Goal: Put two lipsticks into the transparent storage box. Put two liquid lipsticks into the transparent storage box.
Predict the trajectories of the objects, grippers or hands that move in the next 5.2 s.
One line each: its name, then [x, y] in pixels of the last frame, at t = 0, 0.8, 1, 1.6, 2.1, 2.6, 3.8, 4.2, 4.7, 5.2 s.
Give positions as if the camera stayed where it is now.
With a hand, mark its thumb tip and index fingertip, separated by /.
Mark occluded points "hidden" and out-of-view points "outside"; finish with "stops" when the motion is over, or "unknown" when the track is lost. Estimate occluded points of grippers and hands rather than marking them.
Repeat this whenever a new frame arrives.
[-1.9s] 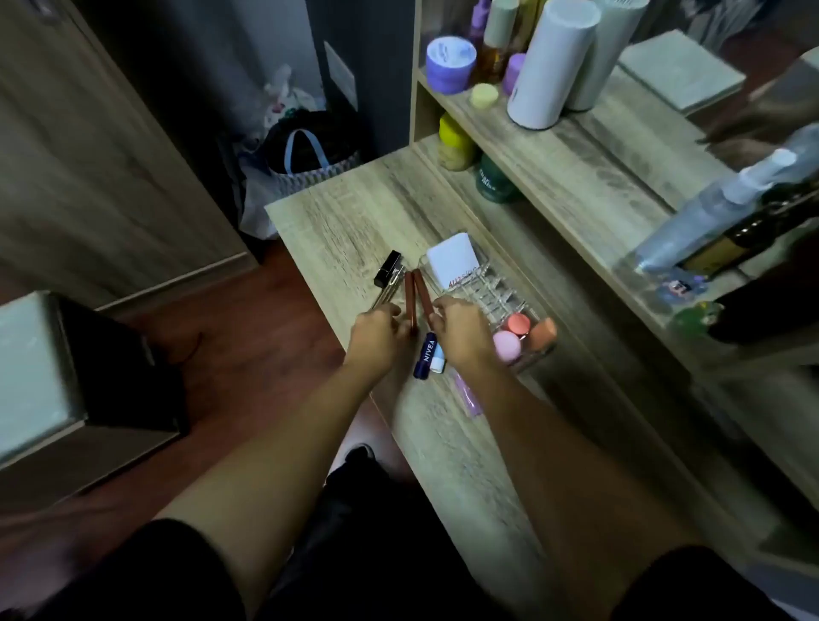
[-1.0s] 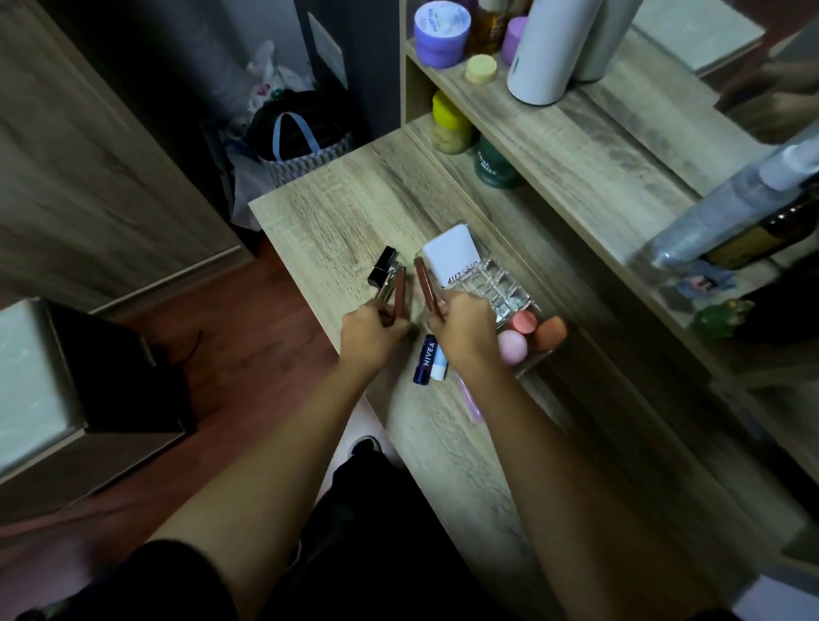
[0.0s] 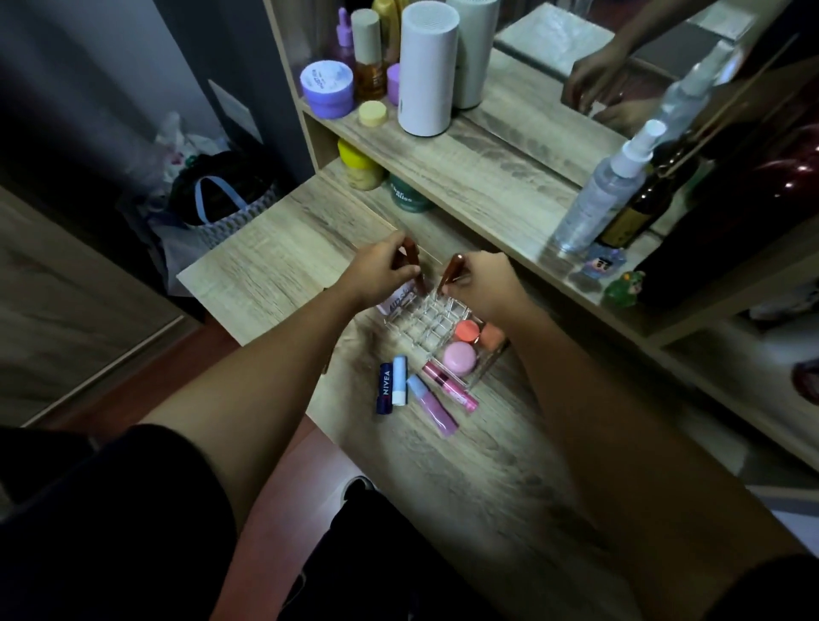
slim brown lipstick: [412, 260] [425, 266] [426, 264] [425, 276] stops
slim brown lipstick: [452, 271] [450, 283] [449, 283] [441, 293] stops
gold liquid lipstick with silver cap: [319, 347] [319, 347] [319, 347] [319, 347] [330, 339] [333, 346] [400, 282] [405, 286] [414, 286] [413, 287]
purple liquid lipstick with blue cap: [433, 405] [433, 405] [433, 405] [433, 405] [415, 390] [421, 390] [465, 286] [463, 297] [454, 303] [455, 304]
left hand: [416, 271]/[412, 257] [417, 279]/[424, 264] [420, 281]/[424, 266] [358, 295]/[359, 287] [336, 347]/[319, 334] [336, 367]/[322, 339] [406, 293]/[403, 279] [405, 300]/[404, 286] [411, 293]/[409, 278] [414, 299]/[414, 274]
right hand: [446, 291]/[446, 281] [439, 303]/[437, 287] [440, 302]/[439, 289] [432, 318]/[442, 305] [431, 405]/[424, 372] [425, 397]/[428, 364] [464, 294]/[468, 277] [464, 307]/[468, 289] [455, 310]/[460, 295] [455, 314]/[463, 293]

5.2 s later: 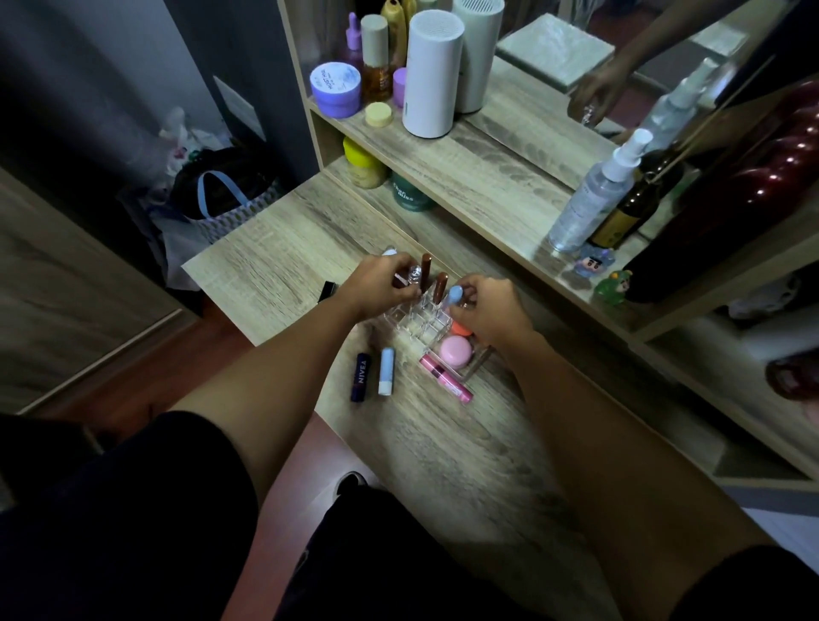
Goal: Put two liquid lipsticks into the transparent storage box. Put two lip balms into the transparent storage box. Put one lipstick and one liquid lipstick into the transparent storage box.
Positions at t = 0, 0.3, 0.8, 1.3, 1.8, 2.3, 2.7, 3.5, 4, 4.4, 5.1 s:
dark blue Nivea lip balm: [361, 376] [361, 376] [361, 376] [354, 378] [408, 304] [419, 303] stops
light blue lip balm: [386, 371] [386, 371] [386, 371] [394, 366] [448, 316] [440, 316] stops
black lipstick: [328, 291] [328, 291] [328, 291] [328, 291] [328, 291] [328, 291] [328, 291] [325, 294] [334, 315] [362, 301] [393, 303]
pink liquid lipstick: [447, 378] [447, 378] [447, 378] [447, 378] [447, 378] [447, 378] [447, 378] [420, 364] [403, 367] [413, 337] [413, 312]
left hand: [414, 293]/[414, 269] [376, 292]/[378, 269] [334, 331]/[326, 322] [369, 367]/[362, 352] [406, 312]/[406, 292] [421, 310]/[422, 299] [421, 312]/[429, 294] [323, 322]/[332, 295] [336, 324]/[331, 311] [359, 303]/[352, 281] [396, 311]/[390, 291]
right hand: [452, 309]/[461, 289] [448, 311]/[459, 298] [395, 375]/[401, 363] [390, 373]/[397, 355] [439, 327]/[451, 312] [436, 326]/[446, 311] [438, 327]/[445, 319] [430, 383]/[426, 356] [418, 379]/[412, 355] [411, 349]/[420, 326] [413, 323]/[421, 308]

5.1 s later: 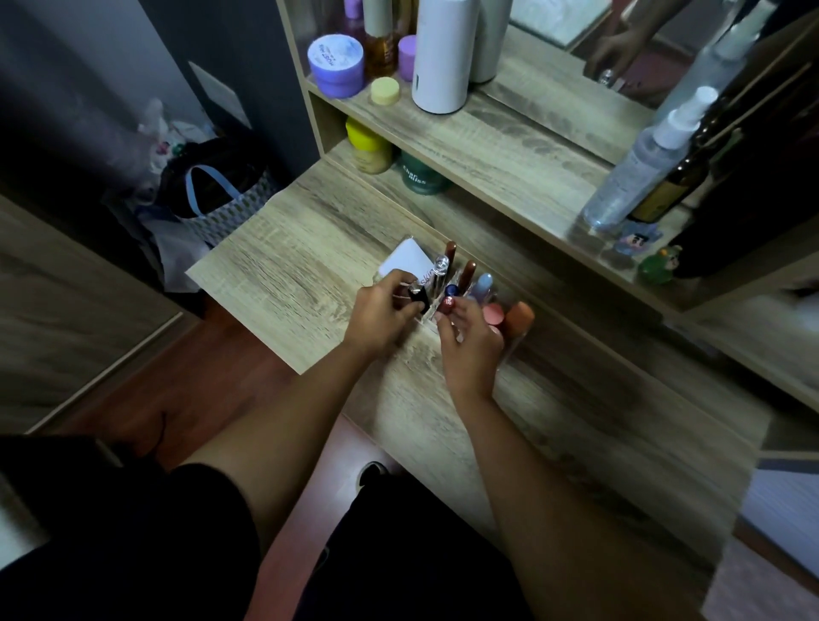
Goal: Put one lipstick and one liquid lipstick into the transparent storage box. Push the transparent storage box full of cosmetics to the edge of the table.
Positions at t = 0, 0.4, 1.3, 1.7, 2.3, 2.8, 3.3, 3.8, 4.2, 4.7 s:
slim brown lipstick: [449, 259] [449, 259] [449, 259] [449, 259] [449, 259] [489, 284] [506, 306] [568, 341] [608, 347] [632, 348]
slim brown lipstick: [466, 278] [466, 278] [466, 278] [466, 278] [466, 277] [510, 302] [529, 326] [595, 365] [635, 371] [659, 373]
gold liquid lipstick with silver cap: [439, 274] [439, 274] [439, 274] [439, 274] [438, 273] [484, 303] [502, 324] [567, 363] [609, 369] [634, 369]
purple liquid lipstick with blue cap: [481, 287] [481, 287] [481, 287] [481, 287] [481, 288] [527, 315] [546, 337] [612, 379] [652, 387] [678, 387]
dark blue Nivea lip balm: [452, 292] [452, 292] [452, 292] [452, 292] [452, 294] [496, 323] [513, 345] [574, 384] [614, 389] [642, 391]
light blue lip balm: [467, 309] [467, 309] [467, 309] [467, 309] [464, 312] [515, 342] [534, 366] [600, 407] [639, 417] [667, 420]
black lipstick: [418, 297] [416, 299] [421, 299] [421, 299] [422, 298] [463, 327] [479, 347] [538, 383] [577, 389] [602, 391]
pink liquid lipstick: [447, 307] [441, 308] [443, 312] [443, 312] [442, 311] [490, 341] [508, 363] [573, 405] [614, 412] [640, 414]
transparent storage box: [453, 303] [453, 303] [453, 303] [453, 303] [451, 305] [498, 336] [520, 360] [586, 402] [627, 409] [653, 411]
left hand: [421, 305]/[413, 284] [418, 310]/[414, 289] [407, 304]/[404, 285] [366, 282]/[351, 265] [370, 305]/[384, 281] [408, 332]/[424, 309] [423, 353]/[438, 324] [481, 391]/[495, 356] [517, 393]/[526, 357] [542, 391]/[554, 363]
right hand: [441, 317]/[448, 300] [436, 316]/[445, 298] [441, 329]/[449, 318] [457, 346]/[525, 329] [470, 358]/[526, 334] [525, 387]/[574, 356] [550, 419]/[594, 383] [614, 460]/[655, 423] [646, 467]/[692, 433] [673, 466]/[713, 430]

